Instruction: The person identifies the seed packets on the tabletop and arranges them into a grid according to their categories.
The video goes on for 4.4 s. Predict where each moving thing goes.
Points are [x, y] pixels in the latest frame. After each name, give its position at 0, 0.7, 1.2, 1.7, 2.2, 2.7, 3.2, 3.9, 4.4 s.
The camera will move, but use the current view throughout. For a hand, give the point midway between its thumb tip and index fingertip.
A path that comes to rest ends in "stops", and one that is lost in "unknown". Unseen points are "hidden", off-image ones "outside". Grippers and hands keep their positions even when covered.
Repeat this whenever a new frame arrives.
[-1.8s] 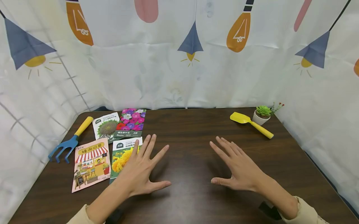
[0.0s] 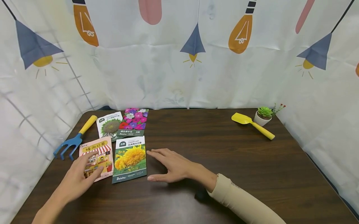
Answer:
yellow flower seed packet: [130, 159] [130, 159] [132, 159] [133, 159] [138, 160] [149, 161] [166, 161] [185, 161] [197, 162]
left hand: [93, 161] [94, 157] [92, 162] [92, 165] [92, 166] [92, 166] stops
right hand: [141, 166] [125, 159] [125, 158] [125, 161] [130, 163] [142, 164] [159, 164] [179, 165] [191, 166]

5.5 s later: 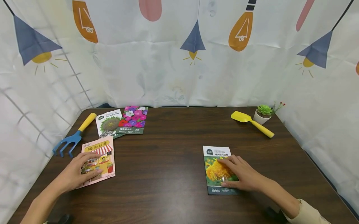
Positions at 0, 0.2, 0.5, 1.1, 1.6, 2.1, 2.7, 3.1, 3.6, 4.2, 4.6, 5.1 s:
yellow flower seed packet: [219, 169] [223, 172] [226, 175] [229, 177] stops
pink illustrated seed packet: [97, 161] [97, 161] [98, 161] [98, 162] [101, 164] [112, 170] [128, 175] [136, 176] [150, 181] [163, 183] [171, 182] [176, 180]
right hand: [214, 173] [217, 176] [221, 179] stops

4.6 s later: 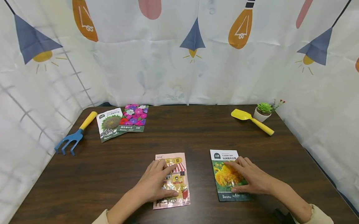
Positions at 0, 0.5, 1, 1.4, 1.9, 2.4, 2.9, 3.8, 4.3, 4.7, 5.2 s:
left hand: [173, 182] [178, 181] [178, 180] [177, 181] [169, 174] [154, 160] [136, 140] [129, 123] [128, 120] stops

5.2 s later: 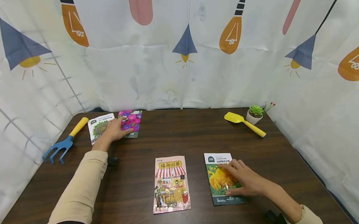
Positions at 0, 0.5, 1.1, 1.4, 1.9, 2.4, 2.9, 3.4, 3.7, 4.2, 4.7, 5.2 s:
purple and pink petunia seed packet: [128, 124] [132, 128] [138, 130] [141, 130] [154, 130] [162, 131] [172, 131] [182, 130] [188, 129] [195, 129] [204, 129] [209, 129]
left hand: [122, 124] [127, 128] [133, 132] [138, 131] [146, 132] [155, 135] [165, 136] [175, 135] [181, 134] [189, 133] [198, 134] [204, 133]

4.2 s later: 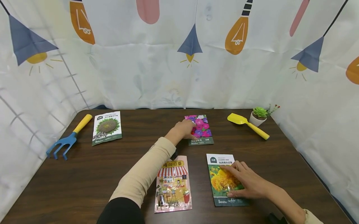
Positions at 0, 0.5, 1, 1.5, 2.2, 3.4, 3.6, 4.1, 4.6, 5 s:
purple and pink petunia seed packet: [199, 129] [207, 129] [213, 129] [215, 129] stops
left hand: [192, 133] [201, 134] [207, 133] [209, 133] [210, 132] [201, 125] [196, 124] [176, 124] [155, 125] [135, 127]

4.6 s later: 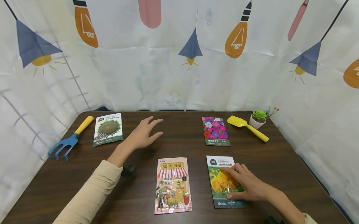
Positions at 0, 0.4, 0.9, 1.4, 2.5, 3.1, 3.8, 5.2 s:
white and green sunflower seed packet: [108, 129] [108, 129] [108, 129] [108, 129] [109, 129] [113, 132] [126, 131] [165, 131]
left hand: [155, 127] [136, 129] [118, 127] [108, 126] [105, 129] [108, 133] [122, 133] [164, 133]

